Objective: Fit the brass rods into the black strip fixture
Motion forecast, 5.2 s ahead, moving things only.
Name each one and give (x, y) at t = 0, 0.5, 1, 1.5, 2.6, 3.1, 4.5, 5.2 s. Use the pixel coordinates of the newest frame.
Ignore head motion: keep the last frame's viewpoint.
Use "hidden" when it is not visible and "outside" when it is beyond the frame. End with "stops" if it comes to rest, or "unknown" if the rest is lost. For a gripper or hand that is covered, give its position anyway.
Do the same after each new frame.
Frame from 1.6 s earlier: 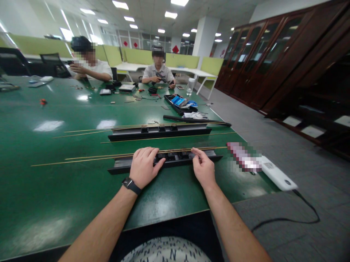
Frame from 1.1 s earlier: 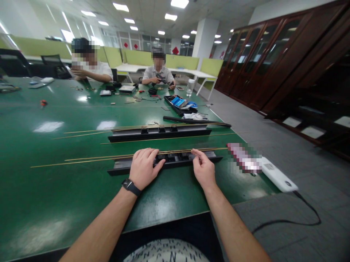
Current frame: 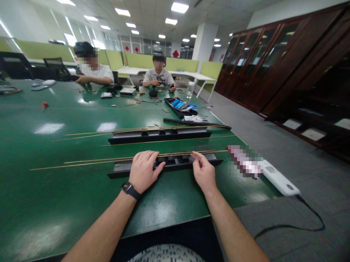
long thin brass rod: (115, 161) (115, 161) (115, 161) (115, 160) (118, 160) (120, 160) (123, 159) (125, 159)

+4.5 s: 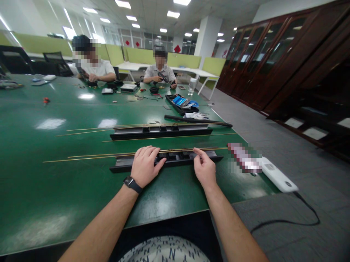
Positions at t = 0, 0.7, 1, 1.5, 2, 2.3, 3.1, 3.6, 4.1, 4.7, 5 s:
long thin brass rod: (125, 155) (127, 155) (129, 155) (129, 155) (130, 155) (130, 155) (130, 155) (131, 155) (133, 155) (134, 155) (136, 154)

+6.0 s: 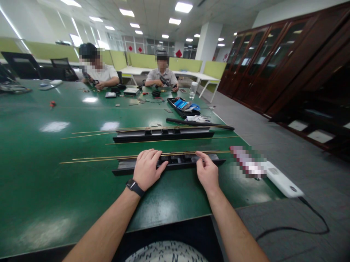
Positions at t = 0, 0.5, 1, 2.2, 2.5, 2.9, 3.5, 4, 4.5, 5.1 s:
long thin brass rod: (138, 156) (138, 157) (138, 157) (138, 157) (138, 156) (138, 157) (142, 156) (143, 156) (146, 156) (149, 156)

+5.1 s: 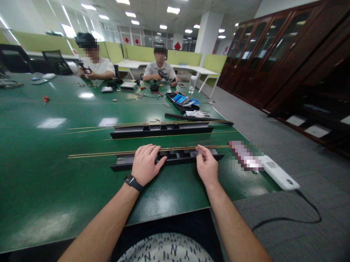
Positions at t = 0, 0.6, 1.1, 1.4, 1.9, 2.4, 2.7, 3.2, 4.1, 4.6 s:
long thin brass rod: (148, 151) (150, 151) (151, 151) (151, 151) (151, 151) (152, 151) (152, 151) (152, 151) (154, 151) (159, 151)

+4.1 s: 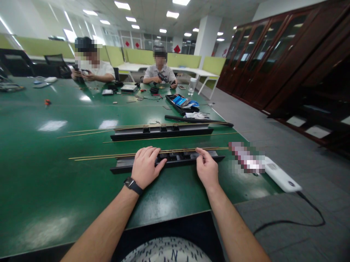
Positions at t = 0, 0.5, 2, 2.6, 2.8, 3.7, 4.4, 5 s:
long thin brass rod: (154, 153) (159, 153) (163, 152) (165, 153) (169, 152) (175, 151) (175, 151) (178, 151)

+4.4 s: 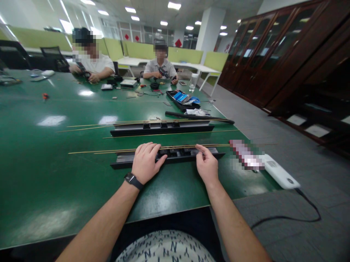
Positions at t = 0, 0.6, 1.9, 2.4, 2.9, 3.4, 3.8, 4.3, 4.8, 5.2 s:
long thin brass rod: (176, 148) (178, 148) (181, 148) (185, 147) (185, 147) (190, 147) (190, 147) (194, 147) stops

